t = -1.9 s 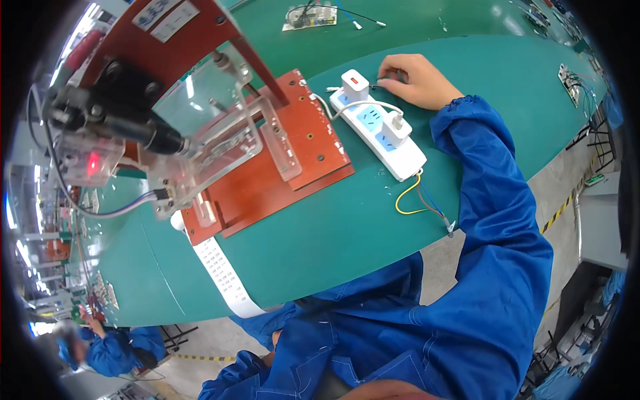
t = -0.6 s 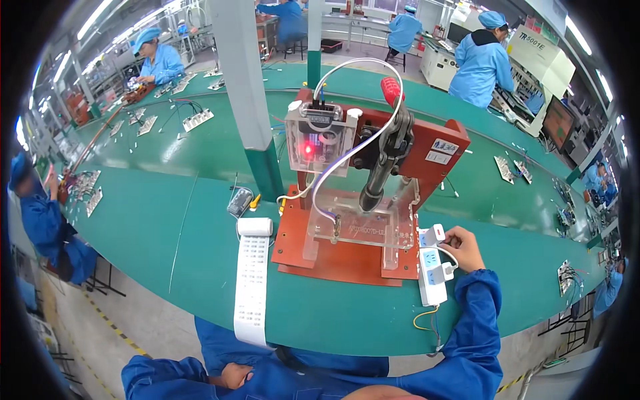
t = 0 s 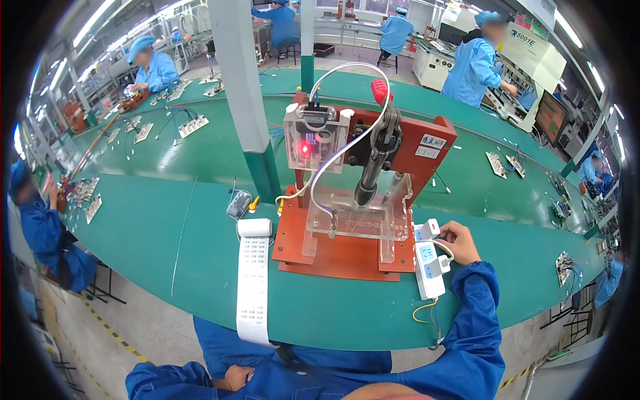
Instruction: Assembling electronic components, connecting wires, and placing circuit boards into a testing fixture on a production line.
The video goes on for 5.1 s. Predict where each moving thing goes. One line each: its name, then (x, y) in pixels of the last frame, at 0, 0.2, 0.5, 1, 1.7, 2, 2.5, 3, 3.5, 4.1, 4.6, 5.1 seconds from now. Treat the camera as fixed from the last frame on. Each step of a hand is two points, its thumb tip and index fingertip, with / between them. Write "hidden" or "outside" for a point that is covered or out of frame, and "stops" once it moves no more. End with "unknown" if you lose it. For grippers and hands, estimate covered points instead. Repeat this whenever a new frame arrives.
circuit board with springs and wires: (496, 165) (496, 165) (496, 165) (496, 165) (475, 159) (475, 163) (481, 187) (332, 397) (357, 294) (353, 232) (368, 232) (355, 227)
left hand: (253, 380)/(257, 373) (246, 383)/(246, 378) (221, 377)/(222, 372) (221, 396)/(218, 392) (222, 385)/(215, 381) (243, 384)/(235, 382) (252, 379)/(250, 377) (318, 356)/(364, 347) (326, 291)/(335, 245) (393, 48)/(375, 42) (398, 176)/(415, 179) (218, 323)/(219, 318)
right hand: (435, 242)/(441, 235) (433, 242)/(439, 235) (436, 239)/(438, 231) (477, 183)/(485, 183) (478, 157)/(482, 150) (482, 176)/(485, 165) (498, 205)/(504, 192) (376, 331)/(370, 316) (348, 293)/(335, 278) (355, 230)/(333, 248) (355, 231)/(335, 248) (338, 276)/(349, 255)

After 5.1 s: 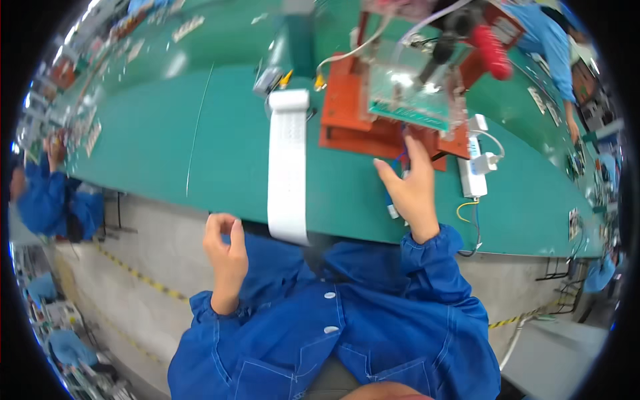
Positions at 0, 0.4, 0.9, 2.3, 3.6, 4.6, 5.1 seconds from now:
circuit board with springs and wires: (410, 103) (410, 103) (410, 103) (410, 103) (405, 182) (379, 217) (381, 215)
white label strip with rolled end: (288, 165) (277, 178) (288, 167) (294, 164) stops
left hand: (240, 221)/(240, 214) (273, 231)/(277, 228) (284, 202)/(300, 212) (248, 180)/(249, 175) (303, 237)/(317, 218) (377, 244)/(372, 205) (377, 242)/(373, 206)
right hand: (382, 158)/(393, 136) (315, 207)/(307, 194) (306, 211)/(302, 200) (523, 90)/(556, 64) (464, 168)/(468, 126) (409, 210)/(410, 208) (408, 211)/(410, 207)

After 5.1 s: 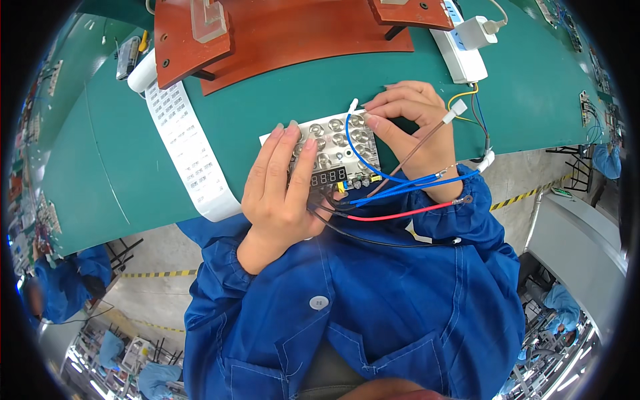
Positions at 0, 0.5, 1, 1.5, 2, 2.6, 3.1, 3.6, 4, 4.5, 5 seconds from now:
circuit board with springs and wires: (325, 152) (324, 154) (325, 151) (342, 154) (316, 145) (534, 63) hidden hidden hidden hidden hidden
circuit board with springs and wires: hidden hidden hidden (547, 6) (547, 6) (547, 6) (547, 6) (547, 6) outside (533, 3) hidden
left hand: (338, 182)/(312, 138) (342, 186)/(311, 138) (327, 183)/(319, 136) (328, 181)/(309, 132) (300, 185)/(292, 146) (178, 181)/(159, 166) (170, 186)/(154, 170) (163, 207)/(149, 189) (163, 208)/(150, 195) (170, 199)/(161, 182) (157, 194)/(133, 177)
right hand: (372, 122)/(373, 116) (373, 121)/(375, 119) (382, 143)/(369, 117) (364, 175)/(357, 111) (341, 171)/(323, 91) (522, 69)/(544, 69) outside outside/(529, 6) (518, 0)/(532, 3) (533, 16)/(538, 17) unknown

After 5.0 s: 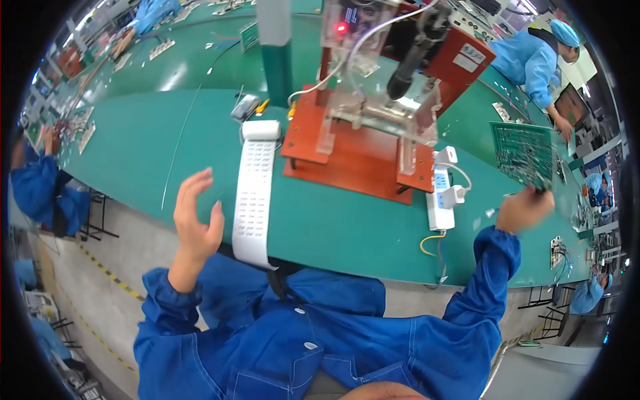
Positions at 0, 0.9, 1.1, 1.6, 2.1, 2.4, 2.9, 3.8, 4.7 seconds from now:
circuit board with springs and wires: (523, 155) (366, 196) (373, 184) (368, 140) (361, 133) (378, 141) (364, 131) stops
red-handled test fixture lever: (422, 0) (422, 0) (422, 0) (422, 0) (422, 0) (422, 0) (422, 0) (422, 0) (445, 87)
left hand: (212, 207)/(209, 183) (329, 206)/(342, 146) (334, 196)/(351, 150) outside (441, 9)/outside (307, 188)/(339, 178) (236, 248)/(241, 248) (251, 242)/(259, 229) (227, 211)/(228, 206)
right hand: (532, 183)/(543, 177) (355, 202)/(349, 177) (362, 175)/(347, 171) (365, 137)/(334, 149) (365, 140)/(336, 151) (361, 151)/(343, 158) (291, 241)/(282, 227) (246, 232)/(243, 225) (420, 98)/(437, 54)

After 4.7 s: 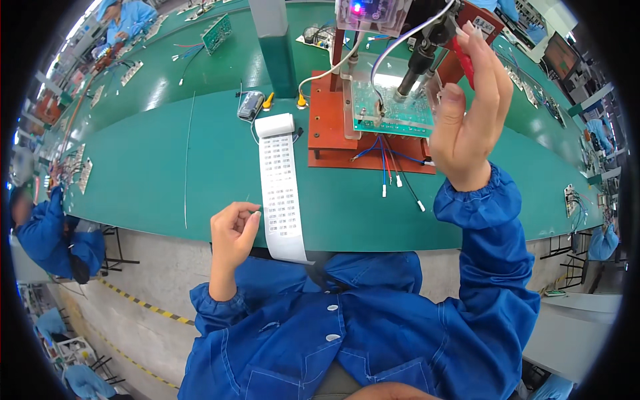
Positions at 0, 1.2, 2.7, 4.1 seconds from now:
circuit board with springs and wires: (503, 74) (503, 74) (503, 74) (516, 107)
red-handled test fixture lever: (464, 60) hidden outside outside
left hand: (255, 214)/(254, 209) (253, 210)/(252, 209) (226, 224)/(226, 228) (252, 215)/(251, 218)
right hand: (454, 77)/(470, 35) (475, 33)/(487, 31) (474, 75)/(487, 66) (532, 125)/(534, 104)

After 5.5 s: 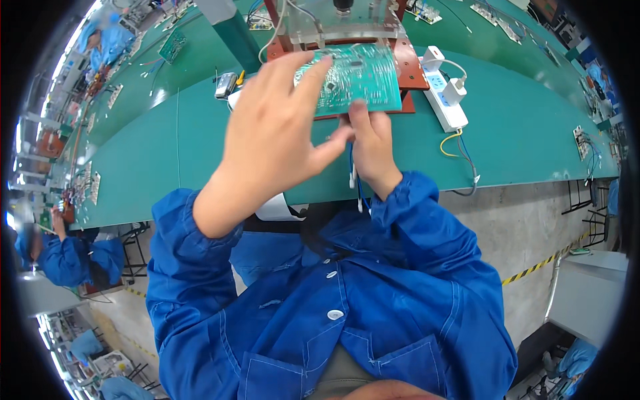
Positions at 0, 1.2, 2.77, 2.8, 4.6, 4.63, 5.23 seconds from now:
circuit board with springs and wires: (350, 80) (340, 62) (366, 65) (365, 63) (307, 49) (307, 49) (339, 52)
left hand: (328, 120)/(323, 63) outside (203, 84)/(205, 86) (203, 85)/(205, 89) (210, 83)/(210, 89) (210, 83)/(210, 89) (185, 97)/(190, 101)
right hand: (357, 99)/(335, 104) (345, 64)/(336, 90) (374, 75)/(350, 80) (373, 75)/(349, 80) unknown

